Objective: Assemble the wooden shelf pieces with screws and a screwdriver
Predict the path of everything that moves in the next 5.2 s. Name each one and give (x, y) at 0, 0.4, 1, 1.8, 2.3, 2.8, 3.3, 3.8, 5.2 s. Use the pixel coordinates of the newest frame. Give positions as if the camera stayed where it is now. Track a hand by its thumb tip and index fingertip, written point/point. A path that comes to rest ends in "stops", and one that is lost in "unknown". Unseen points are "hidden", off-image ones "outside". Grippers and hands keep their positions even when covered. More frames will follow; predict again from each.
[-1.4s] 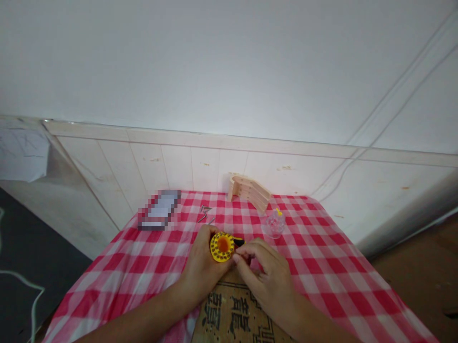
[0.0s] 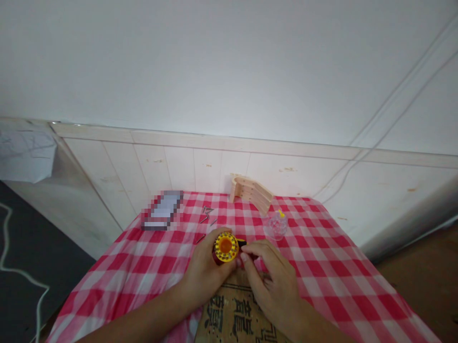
yellow round screwdriver bit holder: (225, 248) (227, 249) (227, 251) (227, 259) (227, 260) (227, 260) (229, 256) stops
left hand: (237, 255)/(231, 233) (234, 256)/(232, 234) (234, 256)/(232, 234) (247, 278)/(239, 267) (246, 277)/(239, 261) (247, 275)/(237, 252) (235, 264)/(232, 250) (239, 269)/(240, 240) (231, 265)/(228, 238)
right hand: (247, 254)/(240, 251) (246, 254)/(240, 251) (247, 255)/(240, 253) (243, 259)/(239, 254) (244, 259)/(241, 254) (241, 261)/(238, 250) (236, 268)/(239, 241) (244, 264)/(249, 236) (246, 268)/(241, 266)

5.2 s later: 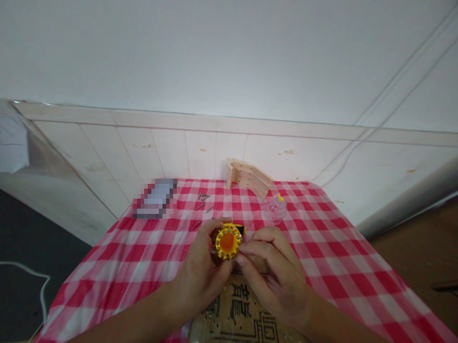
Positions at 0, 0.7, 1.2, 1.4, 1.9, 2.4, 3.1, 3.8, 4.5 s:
yellow round screwdriver bit holder: (227, 242) (229, 253) (229, 256) (229, 256) (231, 255) (232, 259) (232, 255) (231, 252) (232, 260)
left hand: (229, 250)/(225, 223) (240, 263)/(238, 248) (240, 264)/(238, 252) (242, 264)/(239, 253) (241, 265)/(238, 252) (243, 271)/(245, 250) (242, 269)/(238, 232) (231, 264)/(235, 229) (245, 288)/(242, 238)
right hand: (245, 253)/(239, 251) (246, 242)/(241, 242) (245, 243)/(239, 240) (245, 242)/(239, 240) (245, 245)/(241, 244) (246, 244)/(241, 232) (246, 252)/(239, 255) (243, 265)/(235, 273) (241, 265)/(235, 252)

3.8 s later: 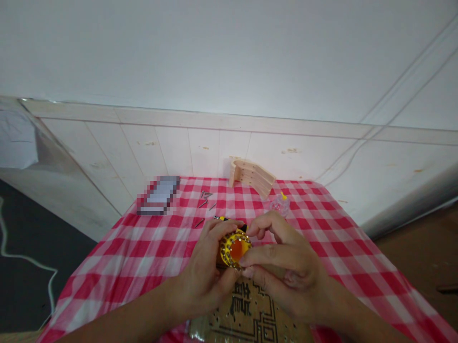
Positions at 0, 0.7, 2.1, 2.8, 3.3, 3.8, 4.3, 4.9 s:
yellow round screwdriver bit holder: (234, 250) (236, 257) (235, 269) (237, 256) (219, 226) (197, 236) stops
silver screwdriver bit: hidden hidden (251, 253) (270, 225) (275, 193) (270, 192) (237, 198) (231, 200)
left hand: (234, 262)/(239, 227) (248, 286)/(245, 236) (253, 294)/(248, 265) (250, 275)/(244, 237) (227, 230)/(224, 209) (208, 240)/(205, 219) (200, 201)/(203, 205) (214, 195)/(212, 201)
right hand: (247, 263)/(239, 270) (246, 263)/(240, 249) (248, 249)/(245, 253) (274, 219)/(272, 221) (275, 196)/(273, 199) (268, 198)/(267, 193) (240, 200)/(233, 203) (235, 200)/(230, 202)

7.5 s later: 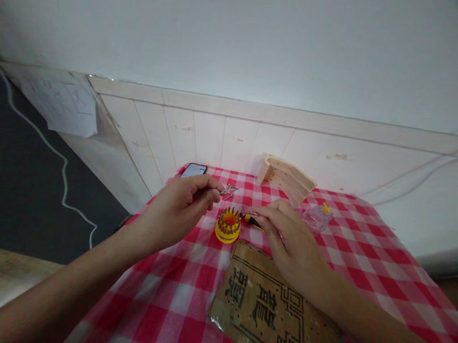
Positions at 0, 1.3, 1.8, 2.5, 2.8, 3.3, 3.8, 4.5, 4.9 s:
silver screwdriver bit: (250, 213) (255, 221) (294, 222) (298, 223) (296, 223) (309, 231) (310, 230) (317, 212) (287, 224)
small metal screw: (222, 193) (248, 222) (290, 225) (295, 229) (295, 228) (300, 234) (301, 234) (284, 221) (271, 224)
left hand: (222, 191)/(225, 200) (262, 229)/(255, 239) (304, 231)/(295, 248) (301, 240)/(303, 258) (307, 240)/(301, 253) (323, 250)/(307, 264) (317, 245)/(308, 262) (287, 221)/(298, 224) (268, 222)/(283, 230)
right hand: (263, 215)/(248, 213) (250, 226)/(250, 232) (281, 233)/(288, 232) (282, 235)/(286, 234) (281, 234)/(280, 232) (292, 258)/(290, 232) (289, 251)/(287, 247) (313, 214)/(310, 206) (294, 225)/(280, 216)

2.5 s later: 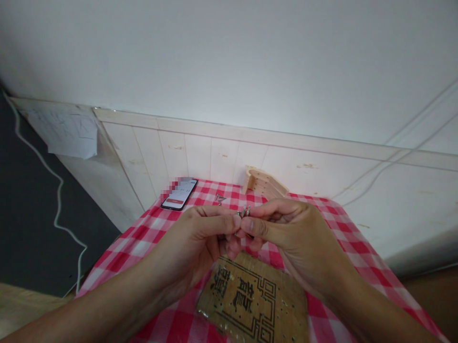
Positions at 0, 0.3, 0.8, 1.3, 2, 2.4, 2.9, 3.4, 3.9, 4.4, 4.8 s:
silver screwdriver bit: (246, 212) (245, 213) (246, 214) (246, 213) (259, 205) (244, 216) (250, 219) (245, 221) (244, 212) (242, 218) (242, 220)
small metal screw: (241, 215) (241, 215) (241, 216) (242, 217) (243, 214) (236, 218) (235, 219) (236, 221) (231, 216) (234, 219) (234, 221)
left hand: (245, 221)/(245, 232) (247, 221)/(244, 230) (251, 223)/(244, 233) (249, 222)/(245, 232) (245, 215)/(250, 215) (235, 218)/(243, 221) (233, 218)/(242, 220) (232, 219)/(236, 226) (230, 215)/(235, 219) (232, 219)/(239, 223) (232, 219)/(240, 222)
right hand: (234, 220)/(241, 221) (233, 219)/(238, 221) (233, 229)/(239, 217) (232, 225)/(236, 226) (258, 207)/(253, 201) (251, 217)/(236, 209) (252, 221)/(239, 216) (249, 222)/(237, 222) (251, 215)/(239, 213) (249, 219)/(248, 209) (251, 219)/(252, 209)

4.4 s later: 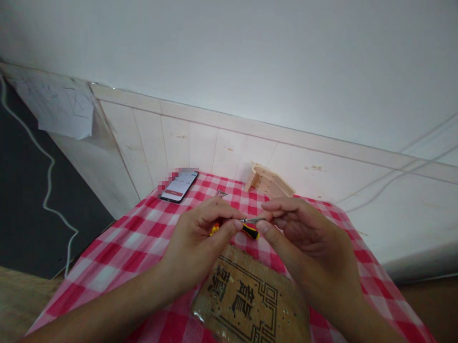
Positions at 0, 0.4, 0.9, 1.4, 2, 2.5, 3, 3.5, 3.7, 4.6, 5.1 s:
silver screwdriver bit: (254, 220) (254, 222) (251, 223) (250, 226) (254, 210) (240, 221) stops
small metal screw: (243, 220) (243, 222) (243, 224) (243, 225) (233, 217) (234, 219) (232, 218) stops
left hand: (240, 219)/(248, 224) (240, 219)/(250, 223) (242, 223)/(248, 229) (242, 225)/(245, 231) (250, 220)/(240, 224) stops
right hand: (262, 222)/(262, 211) (264, 221)/(267, 211) (257, 219)/(265, 207) (258, 225)/(260, 210) (257, 213)/(259, 211) (241, 228)/(244, 224) (236, 231)/(241, 225) (233, 235)/(242, 228) (235, 232)/(242, 228) (242, 224)/(240, 225) (242, 223)/(239, 229)

